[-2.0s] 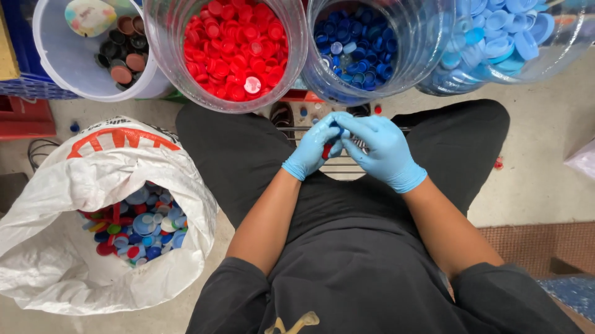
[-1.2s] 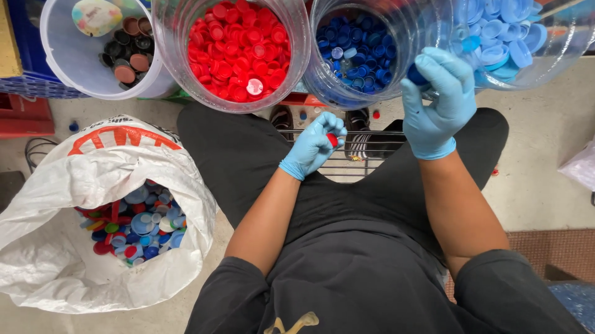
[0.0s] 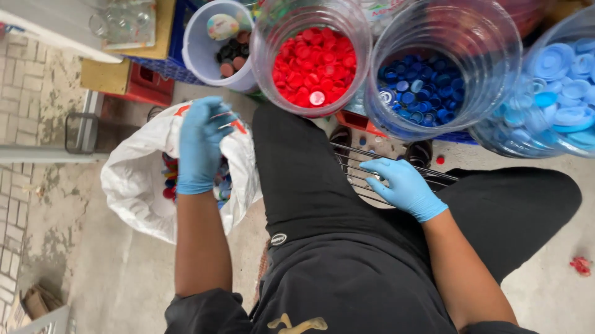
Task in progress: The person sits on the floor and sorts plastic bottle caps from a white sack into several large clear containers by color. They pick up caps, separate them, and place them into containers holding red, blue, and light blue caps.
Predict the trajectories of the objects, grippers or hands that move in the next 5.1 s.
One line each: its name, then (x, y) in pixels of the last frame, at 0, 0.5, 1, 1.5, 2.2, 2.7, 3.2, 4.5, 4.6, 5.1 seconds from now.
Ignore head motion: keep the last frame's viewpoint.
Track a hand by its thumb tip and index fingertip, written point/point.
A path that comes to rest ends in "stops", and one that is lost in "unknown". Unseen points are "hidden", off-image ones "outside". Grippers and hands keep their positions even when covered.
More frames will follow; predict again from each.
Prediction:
left hand: (212, 108)/(217, 98) (234, 170)/(214, 162) (203, 161)/(203, 165) (186, 162)/(167, 159) (221, 171)/(211, 158) (200, 190)/(188, 174) (225, 183)/(209, 167) (185, 175)/(176, 179) (185, 175)/(173, 182) (184, 184)/(178, 180)
right hand: (370, 179)/(364, 167) (366, 185)/(361, 173) (370, 187)/(367, 176) (371, 190)/(370, 179) (367, 189)/(365, 178) (366, 191)/(367, 180) (371, 191)/(370, 180) (360, 192)/(363, 182) (363, 191)/(364, 182) (366, 192)/(365, 184)

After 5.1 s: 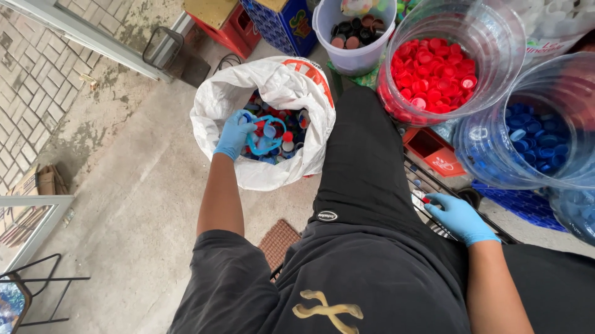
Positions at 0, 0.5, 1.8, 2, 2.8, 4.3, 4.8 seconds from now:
turquoise plastic bottle handle: (264, 134) (258, 116) hidden hidden (370, 141) outside outside
red plastic bottle handle: hidden (279, 122) (272, 121) (267, 124) (429, 151) hidden hidden
left hand: (255, 127)/(253, 120) (252, 124)/(253, 114) (260, 127)/(262, 122) (247, 128)/(247, 127) (387, 132)/(389, 130) (310, 113)/(315, 110) (282, 148)/(274, 136)
right hand: (426, 206)/(423, 200) (427, 206)/(425, 200) (425, 207)/(423, 198) (422, 204)/(422, 196) (483, 150)/(473, 141) outside outside/(570, 139)

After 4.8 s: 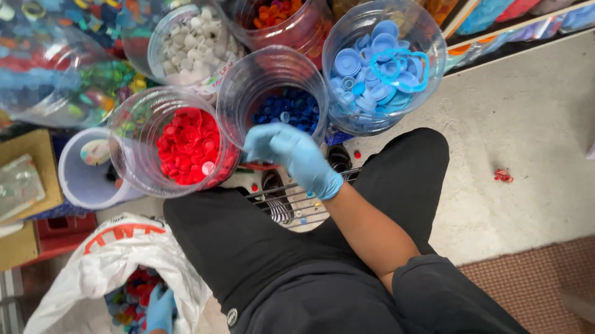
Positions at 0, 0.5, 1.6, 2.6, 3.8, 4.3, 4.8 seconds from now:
dark gray bottle cap: hidden hidden hidden hidden hidden (152, 226) (281, 145)
green bottle cap: hidden hidden hidden hidden (113, 311) (154, 242) (255, 175)
orange bottle cap: hidden hidden hidden hidden (117, 323) (156, 253) (249, 188)
left hand: (174, 286)/(161, 282) (192, 295)/(190, 283) (203, 266)/(204, 257) (132, 281)/(132, 287) (101, 303)/(100, 313) (142, 230)/(138, 228) (254, 162)/(250, 163)
right hand: (270, 140)/(249, 141) (275, 209)/(276, 211) (292, 175)/(288, 172) (288, 178)/(286, 175) (283, 182)/(282, 179) (253, 208)/(240, 204) (285, 152)/(284, 138)

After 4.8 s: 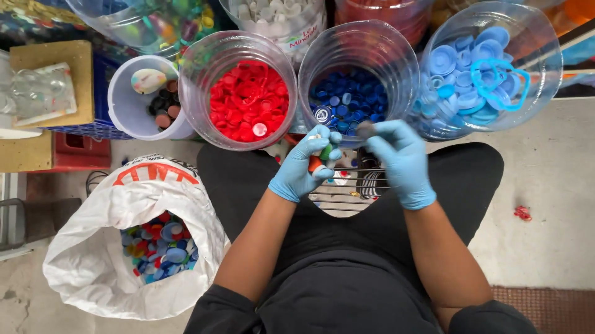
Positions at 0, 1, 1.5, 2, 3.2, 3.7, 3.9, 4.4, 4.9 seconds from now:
translucent white bottle cap: hidden (319, 162) (333, 136) hidden hidden hidden hidden hidden hidden
off-white bottle cap: hidden (307, 145) (301, 145) (289, 146) (298, 150) (294, 151) (299, 146) (311, 146) (312, 119)
green bottle cap: (325, 152) (316, 141) (309, 143) (298, 143) (306, 148) (304, 153) (307, 155) (322, 153) (308, 157)
orange bottle cap: (315, 164) (308, 159) (306, 159) (295, 160) (300, 166) (297, 171) (302, 167) stops
left hand: (329, 139)/(323, 139) (312, 123)/(310, 126) (305, 128)/(308, 131) (290, 128)/(296, 132) (301, 134)/(306, 138) (293, 131)/(301, 139) (291, 126)/(308, 138) (295, 129)/(315, 136) (298, 132)/(319, 137)
right hand: (367, 137)/(371, 124) (314, 168)/(312, 146) (325, 145)/(328, 120) outside (351, 132)/(361, 131) (321, 52)/(309, 34) (301, 144)/(290, 121) (305, 159)/(298, 134) (311, 133)/(306, 90)

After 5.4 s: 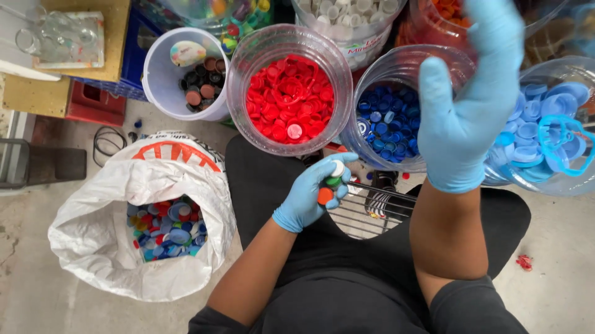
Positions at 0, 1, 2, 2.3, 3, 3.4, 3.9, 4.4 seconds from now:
bright white bottle cap: (337, 168) (429, 100) hidden hidden hidden hidden hidden hidden
green bottle cap: (332, 181) (324, 174) (321, 168) (334, 161) hidden hidden hidden hidden
orange bottle cap: (324, 196) (318, 195) (314, 201) (324, 191) (320, 207) (302, 211) (311, 183) (322, 185)
light blue bottle cap: hidden hidden hidden hidden hidden hidden (317, 156) (352, 157)
left hand: (339, 164)/(356, 155) (327, 185)/(338, 153) (317, 155)/(344, 160) (328, 146)/(351, 158) (332, 170)/(348, 172) (315, 190)/(328, 173) (320, 170)/(330, 139) (332, 159)/(340, 140)
right hand: (426, 57)/(464, 1) (447, 103)/(407, 88) (373, 42)/(368, 25) (335, 173)/(326, 140) (258, 19)/(262, 17) (199, 32)/(190, 20) (338, 144)/(323, 115) (345, 164)/(341, 131)

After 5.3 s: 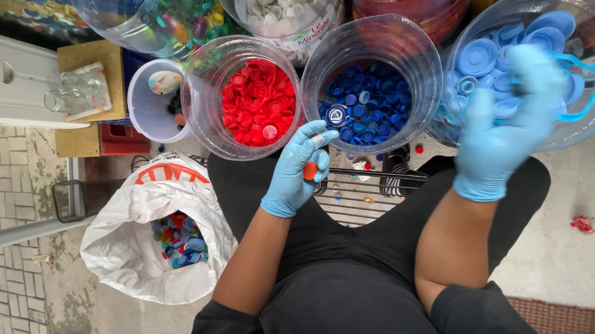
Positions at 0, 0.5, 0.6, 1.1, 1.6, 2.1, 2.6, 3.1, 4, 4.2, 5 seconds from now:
orange bottle cap: (310, 171) (313, 175) (306, 159) (253, 17) (289, 38) (266, 39) hidden hidden hidden hidden hidden
left hand: (320, 139)/(325, 124) (325, 146)/(323, 126) (319, 125)/(311, 103) outside (289, 50)/(300, 10) (263, 42)/(279, 21) unknown
right hand: (485, 86)/(507, 55) (316, 145)/(314, 130) (321, 147)/(317, 118) (327, 157)/(319, 126) (336, 146)/(329, 119) (333, 145)/(324, 121) (322, 154)/(316, 133) (333, 145)/(324, 127) (329, 149)/(320, 134) (322, 152)/(310, 135) (322, 206)/(313, 187)

